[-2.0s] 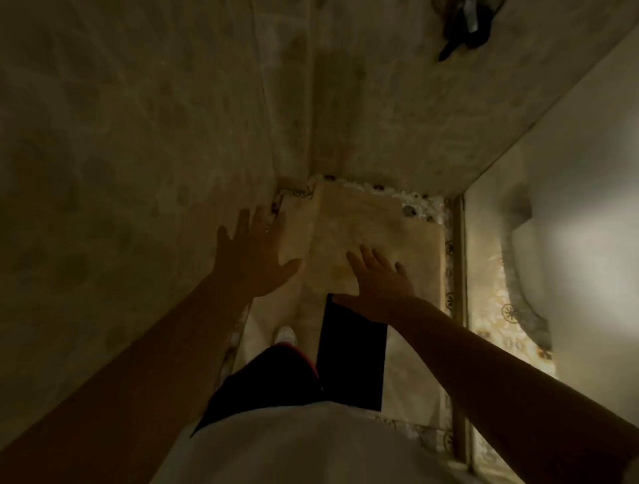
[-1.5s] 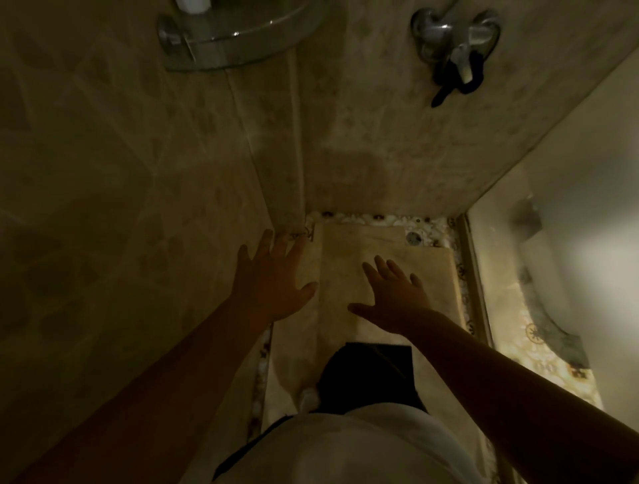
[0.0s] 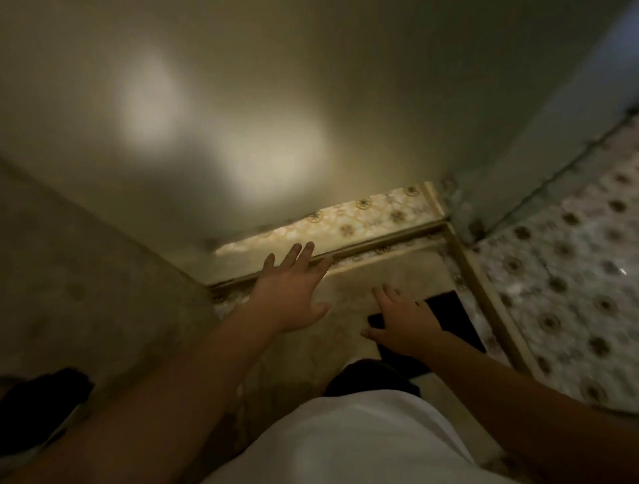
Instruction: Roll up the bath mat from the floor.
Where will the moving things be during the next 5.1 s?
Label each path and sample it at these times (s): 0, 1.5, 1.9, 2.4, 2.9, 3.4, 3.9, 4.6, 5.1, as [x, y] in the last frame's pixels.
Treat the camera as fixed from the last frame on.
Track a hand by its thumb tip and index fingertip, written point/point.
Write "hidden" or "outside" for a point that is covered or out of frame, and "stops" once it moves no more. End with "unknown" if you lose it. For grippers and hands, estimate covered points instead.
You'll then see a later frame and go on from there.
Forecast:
black rubber bath mat: [439, 327] [439, 327] [439, 327] [439, 327] [426, 330] [428, 330] [428, 331] [423, 332] [423, 331]
left hand: [331, 302]/[331, 253] [410, 313]/[428, 299] [389, 329]/[401, 317] [372, 330]/[383, 327] [380, 327]/[385, 328] [382, 325]/[388, 328] [382, 327]/[389, 330] [380, 329]/[388, 333] [371, 331]/[388, 334]
right hand: [358, 328]/[374, 283] [402, 345]/[429, 347] [387, 356]/[410, 354] [385, 365]/[401, 358] [395, 361]/[402, 360] [398, 363]/[398, 362] stops

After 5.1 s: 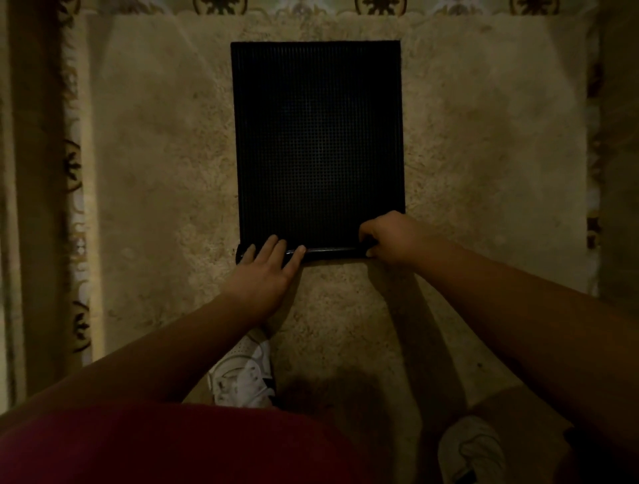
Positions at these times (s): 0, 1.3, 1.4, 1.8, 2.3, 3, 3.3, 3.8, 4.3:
black rubber bath mat: [319, 150] [319, 139] [318, 137] [322, 157] [321, 155] [321, 149] [320, 146] [318, 170] [317, 167]
left hand: [278, 279]/[298, 240] [275, 237]/[284, 215] [279, 233]/[287, 212] [285, 248]/[291, 227] [282, 245]/[286, 222] [286, 228]/[298, 197] [300, 226]/[297, 197] [299, 244]/[299, 222] [317, 243]/[313, 207]
right hand: [370, 251]/[363, 241] [373, 229]/[367, 220] [371, 229]/[364, 217] [369, 245]/[366, 228] [368, 242]/[374, 235] [377, 228]/[360, 206] [365, 222]/[359, 207] [367, 249]/[362, 221] [365, 231]/[356, 208]

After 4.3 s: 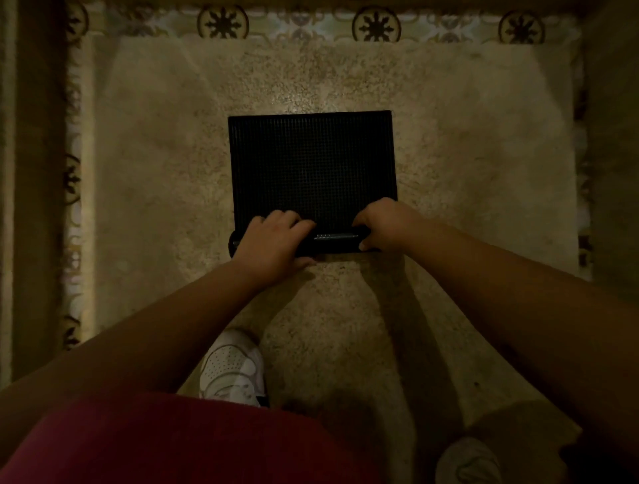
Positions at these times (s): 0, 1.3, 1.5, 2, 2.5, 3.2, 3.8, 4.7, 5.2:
black rubber bath mat: [313, 184] [314, 177] [314, 198] [315, 198] [313, 191] [316, 186] [311, 205] [311, 215] [315, 208]
left hand: [313, 259]/[309, 223] [303, 232]/[309, 208] [306, 254]/[306, 229] [316, 248]/[307, 228] [307, 231]/[315, 204] [315, 225]/[308, 189] [314, 237]/[305, 212] [314, 239]/[309, 202] [273, 214]/[277, 174]
right hand: [361, 248]/[352, 224] [363, 232]/[355, 215] [351, 259]/[351, 242] [361, 267]/[359, 224] [364, 239]/[362, 216] [376, 234]/[369, 195] [371, 265]/[372, 218] [367, 255]/[371, 212] [374, 242]/[371, 218]

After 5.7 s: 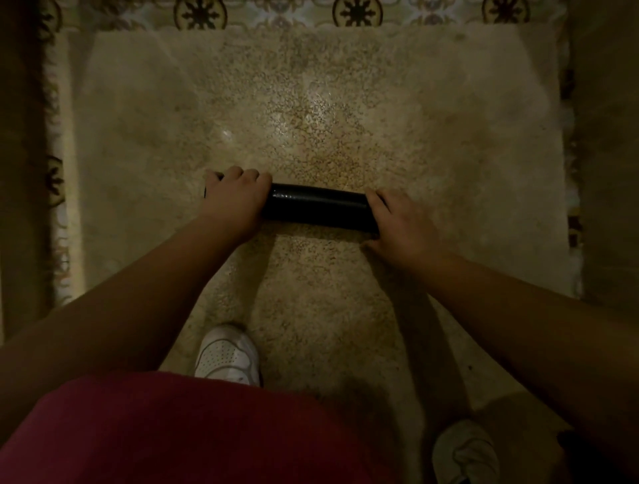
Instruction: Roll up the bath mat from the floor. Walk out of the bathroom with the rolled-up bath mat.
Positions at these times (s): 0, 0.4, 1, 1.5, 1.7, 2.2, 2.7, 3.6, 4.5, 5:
black rubber bath mat: [302, 205] [304, 195] [307, 198] [295, 192] [289, 187] [282, 157] hidden hidden hidden hidden
left hand: [259, 210]/[262, 183] [251, 210]/[235, 169] [236, 214]/[226, 167] [219, 196]/[210, 178] [198, 185]/[190, 167] [152, 168]/[144, 123] unknown
right hand: [365, 244]/[371, 191] [366, 218]/[371, 185] [378, 206]/[382, 177] [368, 184]/[366, 169] [368, 183]/[365, 173] [400, 152]/[394, 135] unknown

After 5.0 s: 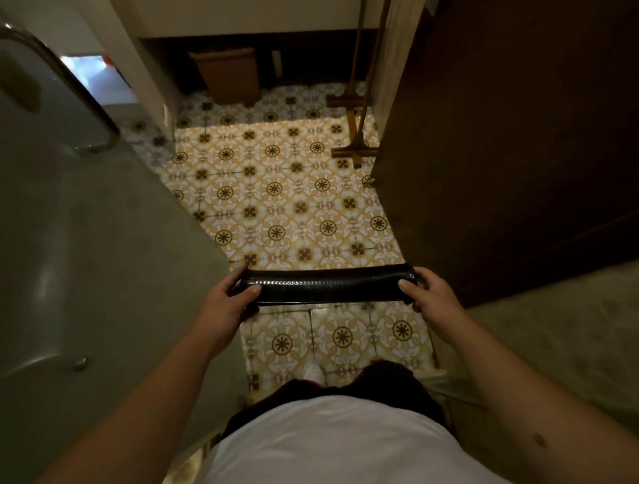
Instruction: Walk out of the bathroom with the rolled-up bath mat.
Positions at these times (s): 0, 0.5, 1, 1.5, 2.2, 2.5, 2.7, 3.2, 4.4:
black rubber bath mat: [327, 285] [325, 219] [335, 156] [292, 96] [246, 50] [221, 47] [200, 54] [138, 55] outside
left hand: [257, 285]/[247, 263] [266, 226]/[254, 207] [286, 166]/[275, 151] [247, 103]/[238, 88] [216, 66]/[201, 55] [203, 69]/[183, 65] [188, 78]/[169, 78] [130, 84]/[108, 78] outside
right hand: [400, 280]/[400, 270] [383, 209]/[383, 201] [385, 147]/[385, 140] [338, 94]/[339, 85] [277, 34]/[276, 33] [240, 23]/[236, 25] [214, 28]/[209, 30] [150, 29]/[144, 28] outside

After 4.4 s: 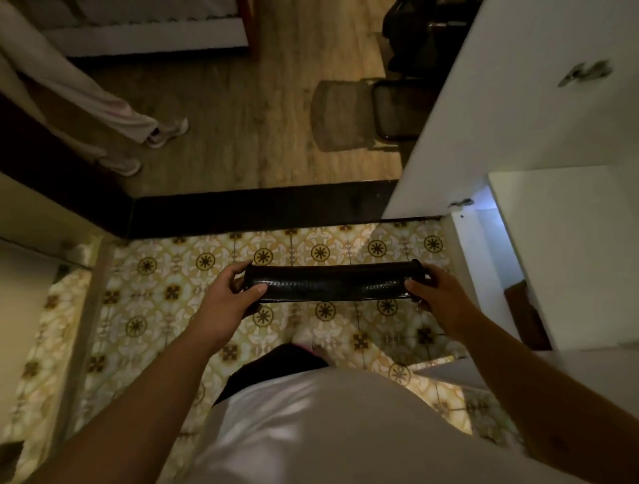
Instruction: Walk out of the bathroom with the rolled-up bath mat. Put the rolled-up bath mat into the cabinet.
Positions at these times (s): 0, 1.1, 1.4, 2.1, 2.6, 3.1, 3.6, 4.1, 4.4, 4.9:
black rubber bath mat: [333, 282] [480, 182] [514, 176] [500, 221] [473, 251] [477, 249] [477, 247] [490, 233] [490, 232] [486, 221]
left hand: [263, 286]/[253, 262] [449, 134]/[452, 126] [497, 128]/[508, 125] [491, 185]/[507, 179] [462, 226]/[472, 220] [465, 227]/[477, 219] [463, 229]/[472, 222] [467, 231]/[469, 218] stops
right hand: [404, 283]/[408, 267] [518, 227]/[529, 232] [535, 228]/[543, 235] [509, 262]/[518, 271] [482, 276]/[490, 283] [484, 273]/[499, 280] [479, 259]/[482, 265] [488, 230]/[493, 239] [478, 223]/[488, 236] [476, 222]/[489, 228]

